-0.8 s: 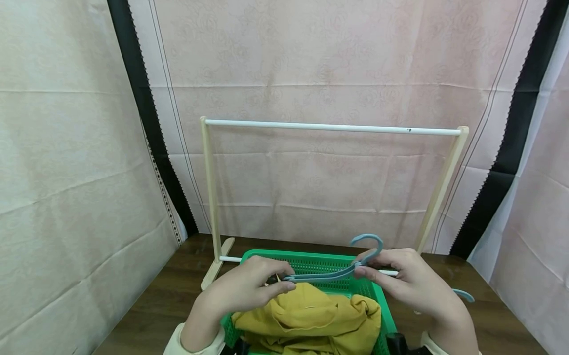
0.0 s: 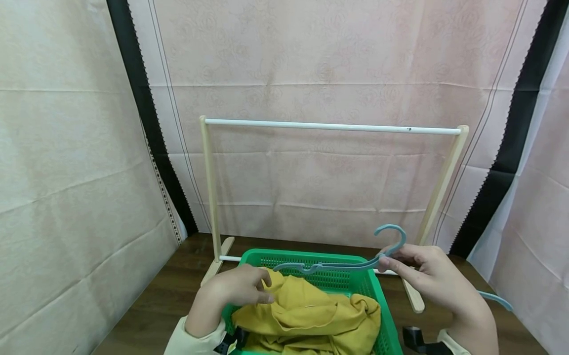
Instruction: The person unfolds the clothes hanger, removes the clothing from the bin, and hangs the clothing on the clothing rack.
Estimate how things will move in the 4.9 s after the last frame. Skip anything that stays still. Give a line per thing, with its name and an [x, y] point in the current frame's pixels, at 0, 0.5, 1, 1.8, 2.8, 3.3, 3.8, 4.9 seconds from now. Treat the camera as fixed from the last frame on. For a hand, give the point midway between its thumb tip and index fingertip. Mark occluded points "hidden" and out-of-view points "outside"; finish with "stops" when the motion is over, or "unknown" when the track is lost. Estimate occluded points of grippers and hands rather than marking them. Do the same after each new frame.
blue folding clothes hanger: [380, 260] [379, 260] [378, 260] [379, 259] [391, 257] [389, 257] [389, 257] [354, 253]
left hand: [271, 295] [268, 304] [262, 312] [271, 287] [264, 255] [266, 250] [267, 250] [284, 257]
right hand: [380, 262] [381, 262] [379, 262] [380, 262] [393, 263] [392, 264] [391, 264] [355, 259]

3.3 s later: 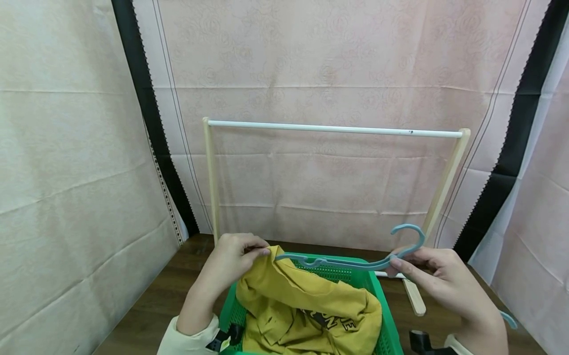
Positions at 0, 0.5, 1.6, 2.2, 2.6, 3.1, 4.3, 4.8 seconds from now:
blue folding clothes hanger: [391, 259] [391, 259] [356, 255] [350, 256] [344, 257] stops
left hand: [268, 252] [269, 251] [285, 259] [289, 257] [291, 258] [289, 255] [295, 262] [290, 271]
right hand: [393, 266] [392, 266] [357, 261] [349, 261] [344, 264] stops

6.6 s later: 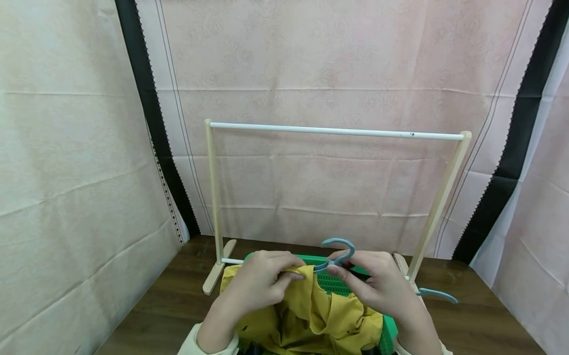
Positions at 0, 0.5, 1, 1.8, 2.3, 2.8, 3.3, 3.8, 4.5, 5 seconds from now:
blue folding clothes hanger: [329, 264] [318, 256] [312, 249] [305, 251] [298, 253] [297, 251] [296, 249] [292, 244] [279, 237] [260, 229]
yellow T-shirt: [306, 317] [299, 314] [298, 313] [295, 312] [288, 311] [287, 310] [287, 310] [286, 308] [279, 307] [277, 300]
left hand: [303, 274] [296, 271] [292, 266] [292, 267] [293, 264] [293, 263] [292, 261] [289, 255] [277, 248] [258, 239]
right hand: [327, 268] [337, 271] [360, 272] [348, 277] [337, 279] [337, 278] [336, 273] [324, 280] [316, 297] [337, 291]

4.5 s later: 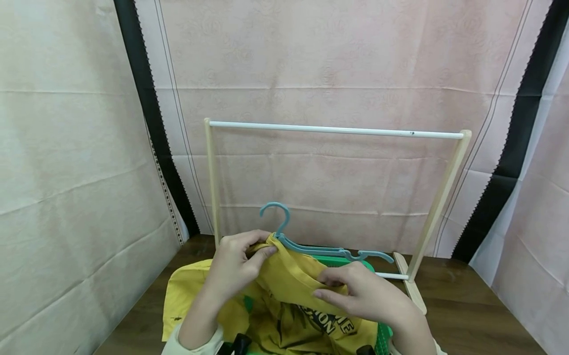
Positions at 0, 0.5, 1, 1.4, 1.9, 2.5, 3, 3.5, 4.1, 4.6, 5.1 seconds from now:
blue folding clothes hanger: [279, 236] [260, 228] [259, 229] [262, 233] [273, 242] [285, 247] [279, 240] [278, 240] [293, 245] [291, 243] [289, 242]
yellow T-shirt: [279, 306] [278, 300] [279, 300] [283, 301] [286, 304] [288, 310] [288, 307] [287, 307] [291, 310] stops
left hand: [277, 247] [258, 238] [256, 238] [258, 243] [270, 253] [281, 258] [275, 252] [277, 252] [288, 257] [286, 253] [284, 253]
right hand: [316, 296] [337, 290] [355, 277] [371, 272] [367, 265] [333, 267] [347, 260] [356, 266] [330, 263] [337, 270] [348, 269]

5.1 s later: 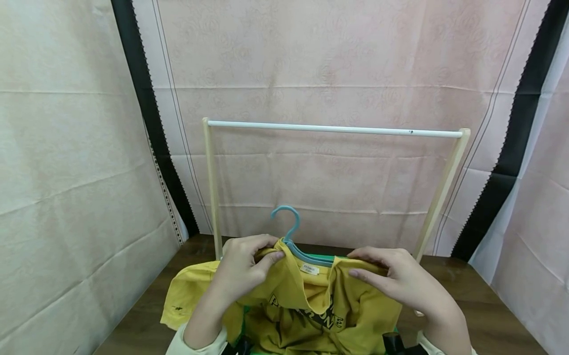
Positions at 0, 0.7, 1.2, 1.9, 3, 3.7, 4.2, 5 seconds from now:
blue folding clothes hanger: [288, 242] [289, 242] [292, 243] [293, 247] [299, 251] [296, 247] [301, 251] [313, 251]
left hand: [283, 253] [285, 253] [288, 255] [288, 259] [294, 264] [291, 259] [296, 263] [288, 266]
right hand: [347, 268] [348, 267] [339, 266] [338, 265] [318, 271] [344, 276] [325, 279] [337, 273]

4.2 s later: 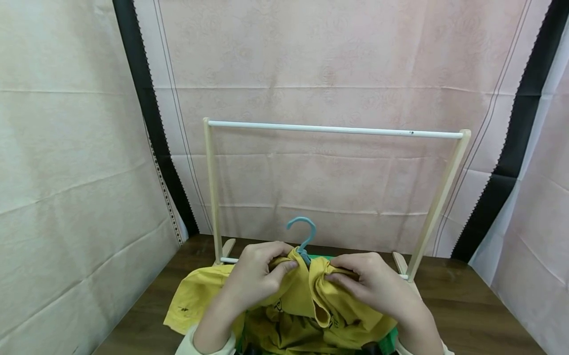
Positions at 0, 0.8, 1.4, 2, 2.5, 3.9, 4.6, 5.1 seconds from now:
blue folding clothes hanger: [301, 251] [313, 251] [310, 248] [311, 249] [319, 255] [314, 249] stops
left hand: [296, 263] [288, 266] [287, 266] [285, 270] [294, 276] [289, 271] stops
right hand: [326, 279] [337, 273] [351, 272] [350, 272] [336, 273] [356, 274] [354, 275] [360, 274]

